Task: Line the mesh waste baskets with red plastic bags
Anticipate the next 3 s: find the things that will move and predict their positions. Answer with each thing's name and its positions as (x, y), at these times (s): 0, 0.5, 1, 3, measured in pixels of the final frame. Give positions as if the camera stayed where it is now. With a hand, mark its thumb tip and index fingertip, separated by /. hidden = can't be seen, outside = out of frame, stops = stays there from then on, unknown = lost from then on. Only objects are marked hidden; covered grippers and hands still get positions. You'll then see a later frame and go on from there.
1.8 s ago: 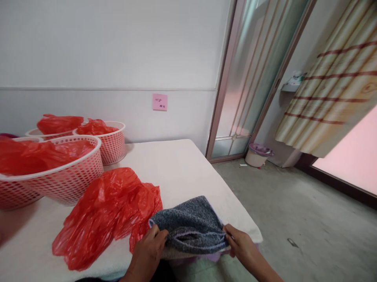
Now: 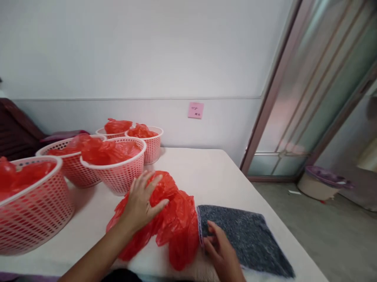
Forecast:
crumpled empty red plastic bags: (158, 217) (141, 205) hidden (143, 211)
left hand: (163, 203)/(161, 184) (136, 223)/(143, 209) unknown
right hand: (208, 237)/(208, 224) (154, 208)/(157, 200) (188, 234)/(184, 229) (268, 244)/(273, 247)

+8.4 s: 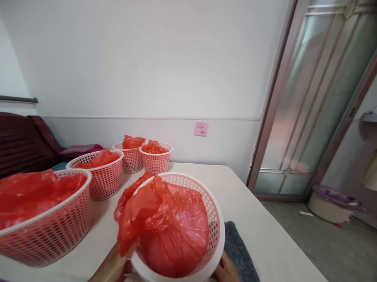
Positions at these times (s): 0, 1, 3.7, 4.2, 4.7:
pale pink mesh basket: (177, 229) (171, 228) (122, 212) (118, 214) (118, 214)
filled red plastic bag: (170, 225) (158, 222) (116, 195) (113, 194) (113, 194)
left hand: (144, 234)/(145, 234) (139, 228)/(143, 206) (109, 240)/(102, 235) unknown
right hand: (205, 255)/(202, 245) (144, 235)/(144, 206) (169, 220)/(168, 215) unknown

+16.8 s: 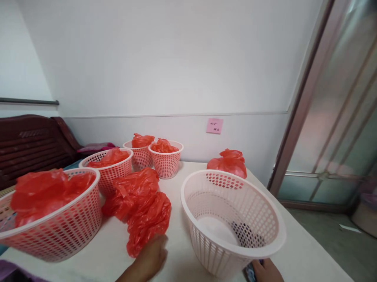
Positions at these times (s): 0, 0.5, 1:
dark gray cloth: (249, 259) (253, 266) outside
pale pink mesh basket: (230, 223) (230, 223) (232, 251)
left hand: (166, 250)/(169, 246) (169, 196)/(174, 200) (180, 230)/(183, 204)

